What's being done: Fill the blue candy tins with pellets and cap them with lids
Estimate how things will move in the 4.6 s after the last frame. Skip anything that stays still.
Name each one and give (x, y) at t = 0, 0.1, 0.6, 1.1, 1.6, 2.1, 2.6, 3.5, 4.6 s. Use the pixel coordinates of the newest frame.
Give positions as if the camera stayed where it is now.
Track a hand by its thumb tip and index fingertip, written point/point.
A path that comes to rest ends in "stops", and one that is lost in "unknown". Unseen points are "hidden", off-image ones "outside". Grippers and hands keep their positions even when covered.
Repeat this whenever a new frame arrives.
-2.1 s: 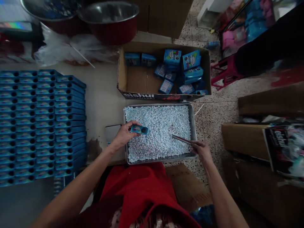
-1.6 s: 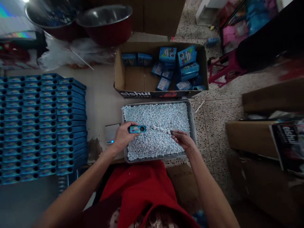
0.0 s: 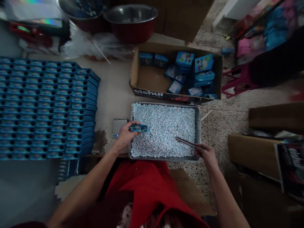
blue candy tin: (140, 128) (127, 127) (112, 127) (108, 129) (108, 129) (108, 129) (110, 126) (110, 129) (104, 133)
long narrow metal scoop: (187, 142) (186, 143) (180, 139) (168, 129) (165, 129) (161, 128) (155, 128) stops
left hand: (140, 132)/(138, 125) (128, 131)/(126, 123) (113, 132)/(111, 122) (79, 142)/(77, 139) (79, 141)/(78, 138) (83, 140)/(83, 138) (115, 128)/(115, 122) (115, 131)/(112, 125) (83, 154)/(87, 147)
right hand: (196, 147)/(196, 145) (193, 146)/(193, 145) (179, 143)/(180, 140) (169, 139)/(172, 136) (166, 137)/(168, 134) (162, 134)/(164, 131) (153, 127)/(153, 129) (141, 135)/(142, 132) (141, 143)/(145, 144)

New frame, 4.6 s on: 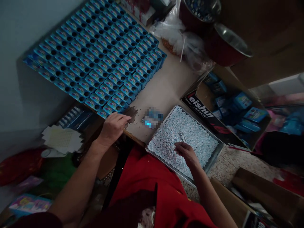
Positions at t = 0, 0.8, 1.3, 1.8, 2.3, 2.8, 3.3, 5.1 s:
blue candy tin: (155, 115) (184, 45) (162, 48) stops
long narrow metal scoop: (182, 138) (182, 136) (184, 137) (189, 142) stops
small digital scale: (152, 118) (152, 118) (152, 118) (152, 118) (152, 118) (152, 118) (152, 118) (184, 78)
left hand: (127, 120)/(133, 117) (182, 51)/(186, 46) (167, 74)/(167, 73) (140, 119)/(138, 118) (141, 119)/(139, 116) (140, 117)/(139, 114) (139, 125)/(143, 120) (178, 80)/(193, 70)
right hand: (176, 143)/(175, 146) (186, 139)/(182, 140) (191, 139)/(187, 139) (146, 135)/(143, 129) (152, 141)/(150, 140) (164, 148)/(162, 143) (163, 154)/(160, 149) (177, 155)/(174, 152)

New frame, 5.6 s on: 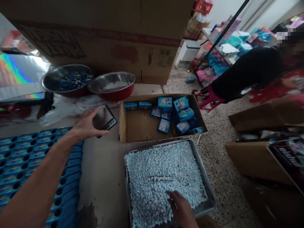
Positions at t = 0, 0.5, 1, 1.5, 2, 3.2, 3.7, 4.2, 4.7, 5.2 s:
long narrow metal scoop: (161, 179) (161, 179) (163, 176) (182, 168) (182, 168) (182, 168) (182, 168) hidden hidden hidden
small digital scale: (105, 119) (141, 126) (139, 128) (139, 128) (139, 128) (139, 128) (139, 128) (139, 128) (139, 128) hidden
metal bowl of blue lids: (68, 80) (68, 80) (68, 80) (68, 80) (68, 80) (59, 82) (23, 82) outside outside outside
left hand: (110, 130)/(104, 107) (142, 135)/(141, 118) (125, 184)/(129, 175) outside outside (38, 87)/(43, 90) (3, 106)/outside outside outside unknown
right hand: (171, 199)/(167, 193) (177, 199)/(173, 192) (174, 183)/(172, 178) (186, 190)/(189, 182) (135, 210)/(134, 201) (112, 179)/(119, 163) (113, 175)/(114, 166) (109, 175)/(113, 170) outside outside

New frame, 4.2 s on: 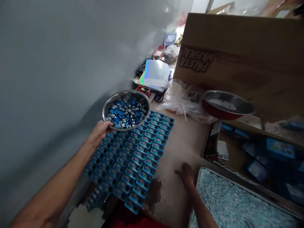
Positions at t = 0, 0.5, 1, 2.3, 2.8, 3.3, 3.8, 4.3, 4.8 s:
metal bowl of blue lids: (126, 111) (135, 128) (138, 127) stops
handful of blue lids: hidden hidden hidden (136, 125) (123, 126) (70, 168) (46, 201) (58, 192) (56, 203)
left hand: (113, 125)/(112, 125) (123, 130)/(119, 126) unknown
right hand: (177, 170)/(181, 168) (146, 131)/(146, 130) (130, 123)/(132, 122) (144, 123)/(147, 120) (126, 157)/(128, 154) (98, 158)/(99, 158) (89, 154)/(90, 154) (91, 154)/(91, 150) (78, 163)/(79, 161)

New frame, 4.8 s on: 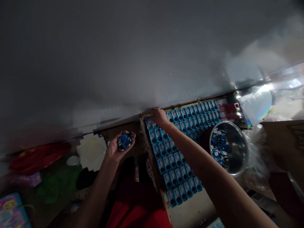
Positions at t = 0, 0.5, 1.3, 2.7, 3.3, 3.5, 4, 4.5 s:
handful of blue lids: (125, 141) (129, 138) (135, 135) (167, 138) (145, 142) (153, 139) (160, 142) (162, 157)
left hand: (122, 135)/(124, 133) (126, 131)/(128, 131) (132, 127)/(134, 126) (167, 130)/(168, 131) (147, 134)/(149, 132) (154, 132)/(156, 131) (162, 136)/(164, 135) (164, 149)/(166, 149)
right hand: (149, 120)/(151, 118) (150, 121)/(151, 119) (155, 117)/(157, 116) (177, 132)/(179, 131) (169, 120)/(167, 119) (167, 121)/(168, 118) (169, 134)/(165, 136) (176, 134)/(174, 132)

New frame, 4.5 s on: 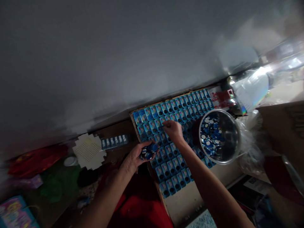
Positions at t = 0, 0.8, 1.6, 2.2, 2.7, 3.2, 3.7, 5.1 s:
handful of blue lids: (149, 151) (140, 144) (153, 142) (157, 142) (156, 143) (152, 143) (154, 145) (140, 146)
left hand: (151, 143)/(153, 143) (138, 136)/(142, 133) (154, 135)/(157, 132) (159, 134)/(161, 132) (157, 135)/(159, 133) (153, 136)/(155, 135) (154, 137)/(156, 136) (141, 138)/(145, 136)
right hand: (164, 128)/(162, 125) (161, 113)/(162, 111) (160, 134)/(158, 134) (166, 135)/(164, 134) (169, 127)/(169, 125) (166, 125)/(167, 120) (162, 135)/(161, 134) (156, 128)/(157, 126)

